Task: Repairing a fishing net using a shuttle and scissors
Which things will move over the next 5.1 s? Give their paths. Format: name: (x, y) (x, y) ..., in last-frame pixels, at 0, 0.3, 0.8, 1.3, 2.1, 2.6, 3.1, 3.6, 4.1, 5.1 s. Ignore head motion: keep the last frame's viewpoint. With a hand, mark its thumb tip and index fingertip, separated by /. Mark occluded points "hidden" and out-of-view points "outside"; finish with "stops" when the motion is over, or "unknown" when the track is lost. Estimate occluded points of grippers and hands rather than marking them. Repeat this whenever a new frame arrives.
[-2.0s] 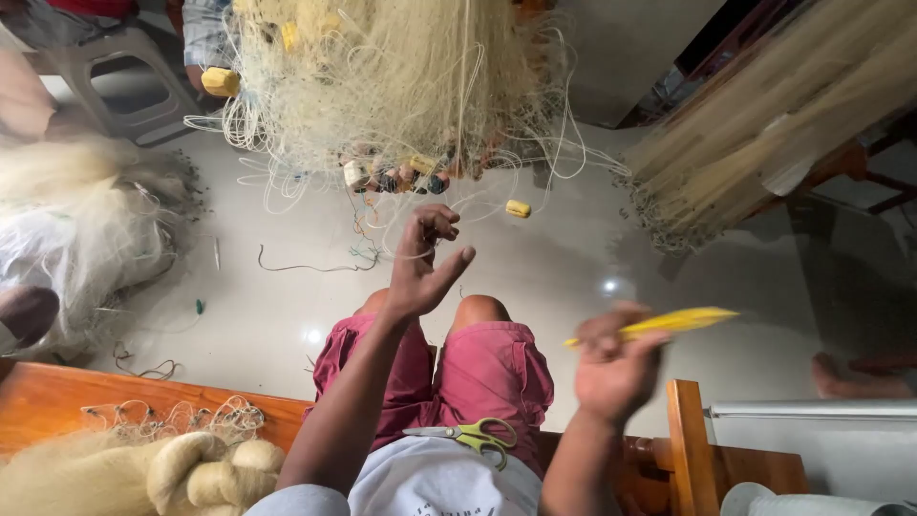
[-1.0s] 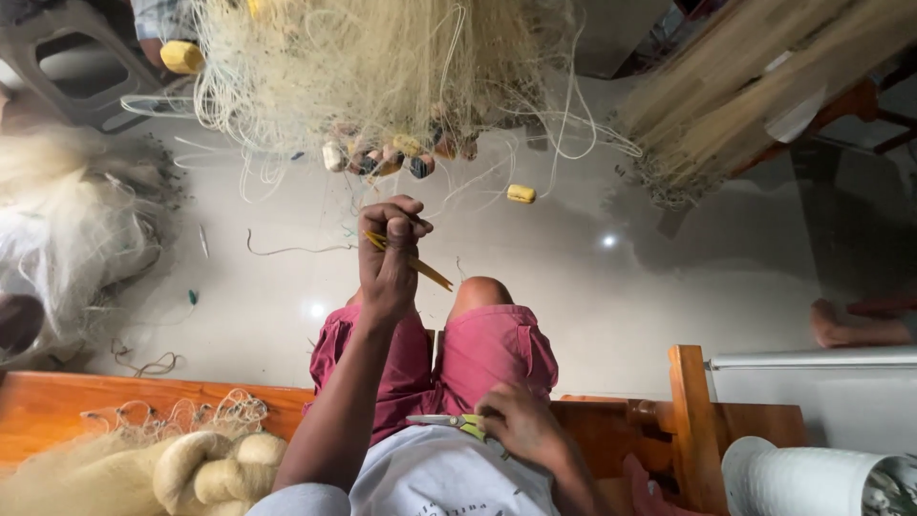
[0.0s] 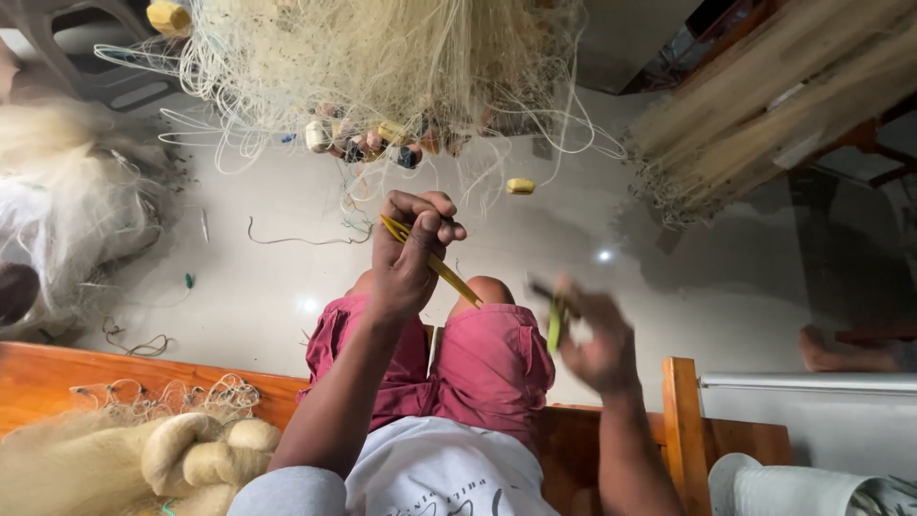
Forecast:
yellow netting shuttle: (434, 264) (435, 265) (438, 264) (437, 264) (447, 264) (524, 238) (580, 138) (653, 242) (693, 261) (578, 65)
green-handled scissors: (555, 308) (535, 233) (531, 228) (543, 229) (479, 431) stops
pale fishing net with floats: (380, 69) (382, 65) (396, 71) (407, 72) (377, 49) (383, 50) (398, 36) (401, 42) (409, 52) (417, 34)
left hand: (428, 211)/(427, 212) (431, 212)/(433, 212) (440, 214)/(441, 215) (439, 211)/(440, 213) (432, 203)/(440, 197) (334, 175)/(359, 165) (94, 167)/(142, 154) (232, 168)/(257, 170) (363, 228)/(395, 224) (350, 206)/(395, 153)
right hand: (544, 318)/(560, 282) (531, 245)/(544, 211) (533, 237)/(538, 202) (546, 240)/(550, 205) (489, 298)/(488, 285) (498, 222)/(484, 223) (563, 105)/(555, 89) (632, 206)/(635, 191) (675, 228)/(669, 211) (588, 26)/outside

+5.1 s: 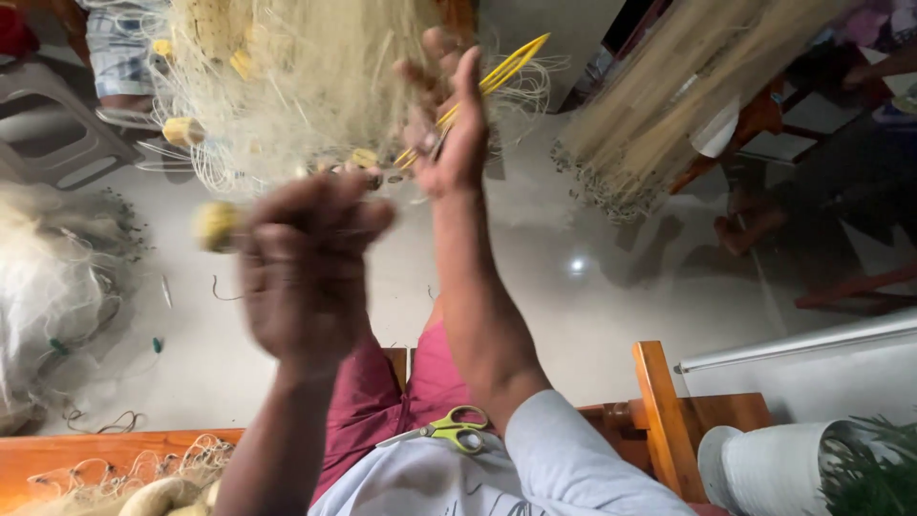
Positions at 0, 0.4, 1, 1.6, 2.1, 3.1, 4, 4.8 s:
yellow netting shuttle: (480, 92) (643, 115) (661, 184) (698, 268) (779, 296) (644, 285) (533, 157) (683, 43)
pale fishing net with floats: (322, 86) (299, 94) (307, 108) (326, 123) (342, 120) (312, 104) (328, 93) (286, 98)
left hand: (275, 238)/(309, 187) (163, 247)/(187, 222) (234, 280)/(252, 261) (239, 280)/(255, 265) (224, 313)/(236, 300) (415, 270)/(471, 267) (342, 193)/(389, 159) (116, 227)/(165, 215)
right hand: (480, 60)/(436, 38) (619, 81)/(613, 65) (615, 165)/(632, 152) (660, 235)/(679, 234) (736, 249)/(759, 258) (591, 255)/(615, 252) (518, 137)/(484, 152) outside

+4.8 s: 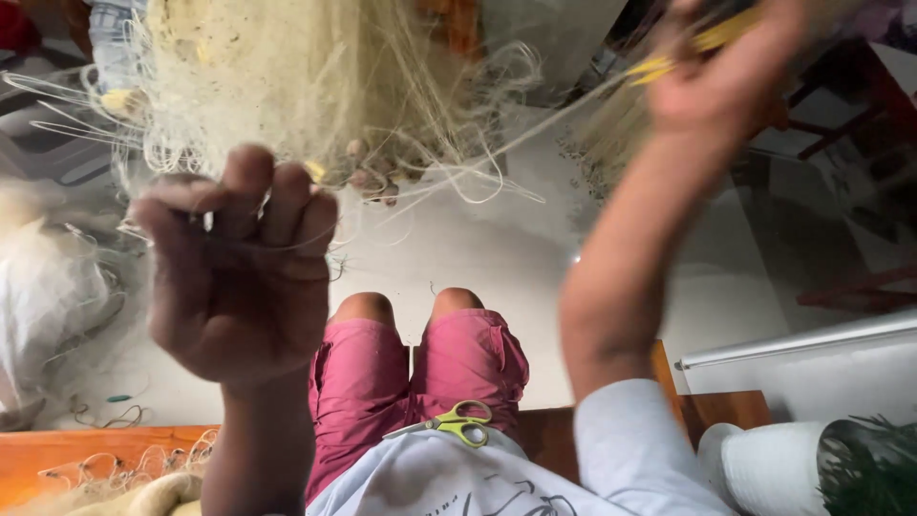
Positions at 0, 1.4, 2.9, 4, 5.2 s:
yellow netting shuttle: (709, 39) (602, 245) (599, 258) (656, 280) (672, 247)
pale fishing net with floats: (315, 89) (378, 79) (322, 82) (367, 97) (339, 80)
left hand: (157, 214)/(208, 202) (208, 244)/(239, 245) (449, 248)/(479, 238) (474, 276)/(499, 264) (454, 33)/(470, 26)
right hand: outside (622, 223)/(634, 213) (639, 222)/(625, 209) (718, 252)/(711, 237) (722, 218)/(722, 211)

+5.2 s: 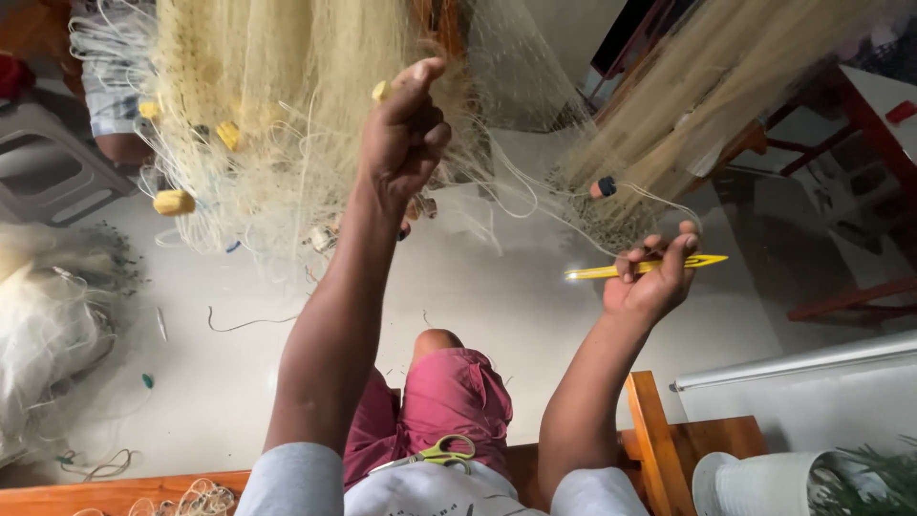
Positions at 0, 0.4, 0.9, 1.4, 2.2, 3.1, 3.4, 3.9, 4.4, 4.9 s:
yellow netting shuttle: (646, 267) (600, 289) (557, 325) (458, 457) (489, 426) (542, 172) (515, 144) (502, 130) (502, 125) (527, 122)
green-handled scissors: (434, 454) (434, 454) (434, 454) (434, 454) (478, 426) (474, 137) (451, 115) (435, 105) (433, 99) (449, 93)
pale fishing net with floats: (308, 118) (324, 123) (321, 124) (304, 111) (274, 117) (276, 124) (267, 124) (257, 126) (261, 134) (273, 132)
left hand: (420, 70)/(436, 62) (416, 99)/(416, 90) (449, 101)/(437, 65) (567, 93)/outside (368, 89)/(378, 89) (376, 109)/(363, 116) (376, 104)/(360, 112) (370, 94)/(350, 107) (366, 94)/(343, 102) (352, 101)/(343, 110)
right hand: (692, 238)/(692, 230) (639, 258)/(637, 251) (556, 286)/(538, 289) (463, 476)/(453, 454) (491, 444)/(491, 432) (519, 170)/(510, 112) (511, 151)/(483, 91) (488, 138)/(463, 80) (491, 130)/(466, 75) (501, 132)/(486, 66)

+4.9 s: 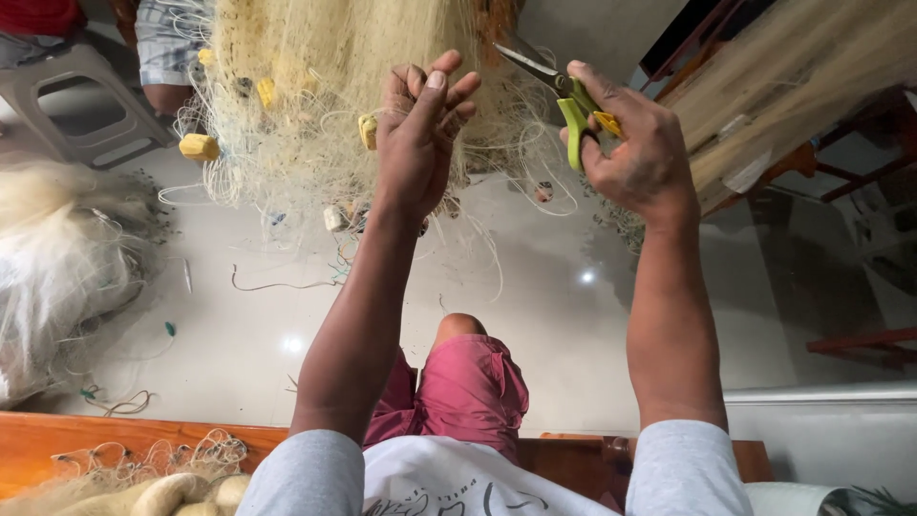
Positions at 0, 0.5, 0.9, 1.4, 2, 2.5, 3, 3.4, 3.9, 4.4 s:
yellow netting shuttle: (608, 123) (586, 122) (581, 112) (583, 108) hidden hidden (665, 104) (576, 51) (590, 46) (654, 48)
green-handled scissors: (565, 87) (545, 90) (541, 83) (542, 76) (565, 305) (459, 430) stops
pale fishing net with floats: (351, 107) (353, 105) (345, 101) (338, 103) (354, 99) (379, 104) (374, 103) (363, 110) (366, 103) (376, 98)
left hand: (433, 84)/(421, 92) (436, 76)/(422, 83) (436, 67)/(421, 76) (437, 66)/(420, 76) (417, 71)/(406, 81) (439, 62)/(418, 66) (467, 66)/(438, 69) (525, 93)/(486, 74) (487, 62)/(442, 74) (453, 49)/(410, 62)
right hand: (576, 131)/(577, 61) (583, 131)/(563, 67) (574, 124)/(556, 58) (573, 111)/(560, 53) (575, 330)/(557, 295) (484, 437)/(476, 432) (732, 59)/(662, 61) outside/(569, 1) outside (743, 14)/(730, 21)

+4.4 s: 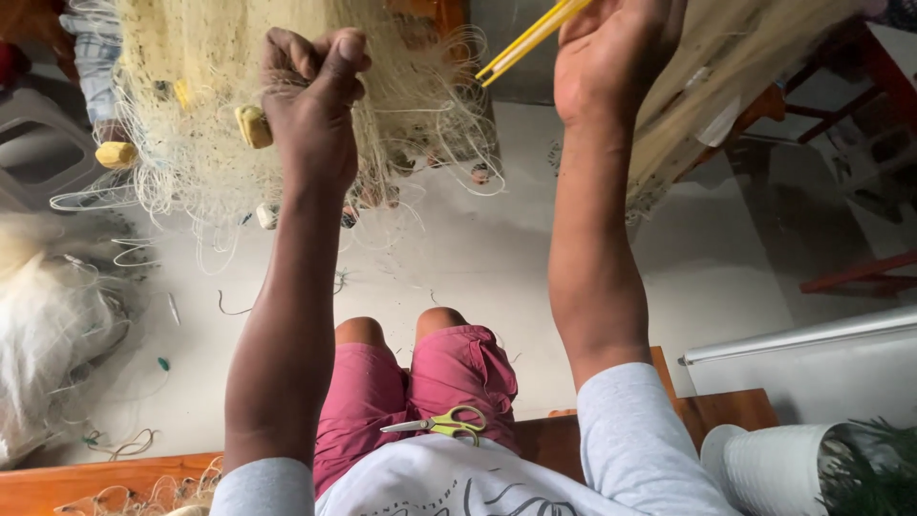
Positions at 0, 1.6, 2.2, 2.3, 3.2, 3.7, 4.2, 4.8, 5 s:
yellow netting shuttle: (559, 17) (462, 29) (593, 14) (602, 11) (656, 12) (525, 19) (400, 26) (444, 19) (455, 13)
pale fishing net with floats: (279, 107) (286, 121) (279, 120) (278, 121) (265, 128) stops
left hand: (348, 47)/(310, 66) (419, 43)/(385, 56) (382, 54)/(347, 64) (380, 53)/(346, 63) (360, 60)/(325, 67) (363, 58)/(330, 68) (348, 57)/(327, 66) (331, 61)/(331, 74) (318, 58)/(318, 73)
right hand: outside outside (538, 105)/(543, 124) (545, 113)/(551, 131) (465, 37)/(500, 73) (437, 15)/(489, 57) (367, 51)/(360, 35) (392, 27)/(397, 41) (403, 22)/(404, 36)

